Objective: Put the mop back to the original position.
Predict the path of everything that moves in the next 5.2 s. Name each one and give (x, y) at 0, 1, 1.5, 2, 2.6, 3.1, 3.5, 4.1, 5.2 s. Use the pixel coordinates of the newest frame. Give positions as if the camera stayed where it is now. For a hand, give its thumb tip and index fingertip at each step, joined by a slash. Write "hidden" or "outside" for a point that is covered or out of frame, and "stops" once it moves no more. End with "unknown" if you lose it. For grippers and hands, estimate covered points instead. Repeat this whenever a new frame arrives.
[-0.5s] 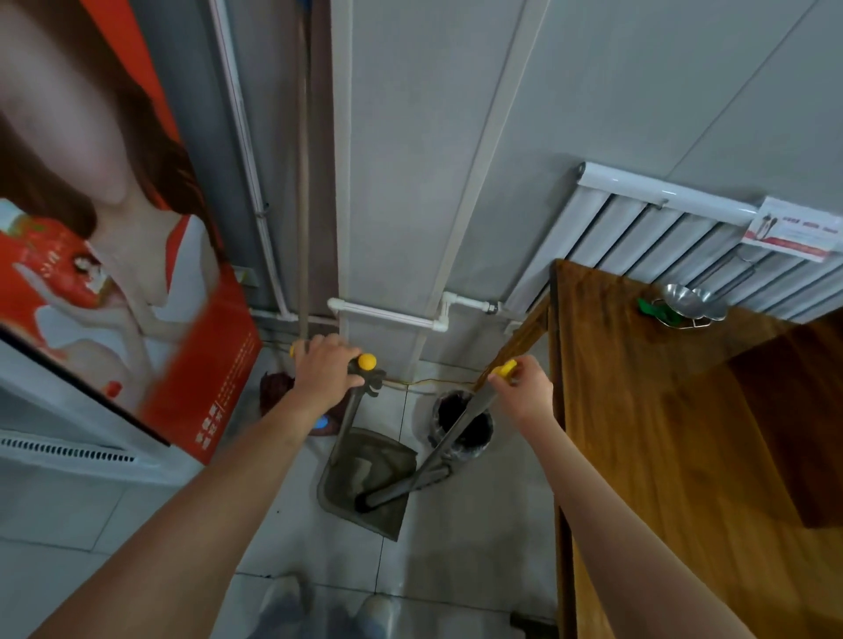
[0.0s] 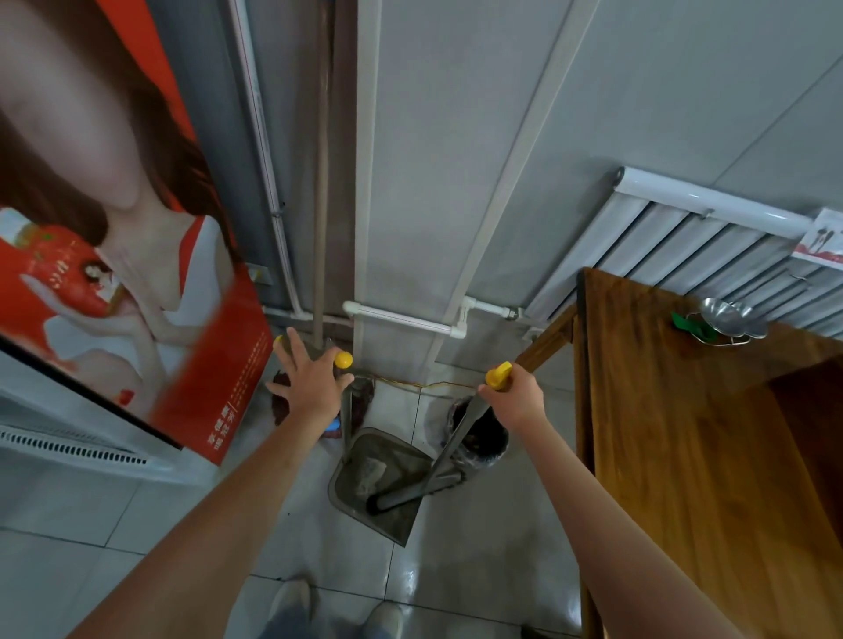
grey long-handled dustpan: (371, 469) (390, 468) (418, 452) (417, 391) (384, 353) (402, 348) (403, 348) (404, 349) (406, 364)
grey broom with yellow handle tip: (453, 441) (481, 430) (508, 424) (483, 383) (446, 340) (455, 343) (459, 346) (458, 347) (432, 331)
left hand: (348, 375)/(343, 356) (420, 355)/(348, 318) (461, 331)/(409, 277) (469, 305)/(436, 252) (443, 285)/(425, 239) (460, 283)/(441, 243) (459, 279)/(445, 240) (457, 280)/(440, 241) (396, 298)/(387, 265)
right hand: (482, 383)/(494, 380) (525, 363)/(536, 362) (537, 360)/(551, 362) (517, 332)/(528, 336) (485, 303)/(496, 306) (493, 304)/(502, 307) (496, 311)/(505, 315) (495, 309)/(504, 313) (454, 271)/(466, 278)

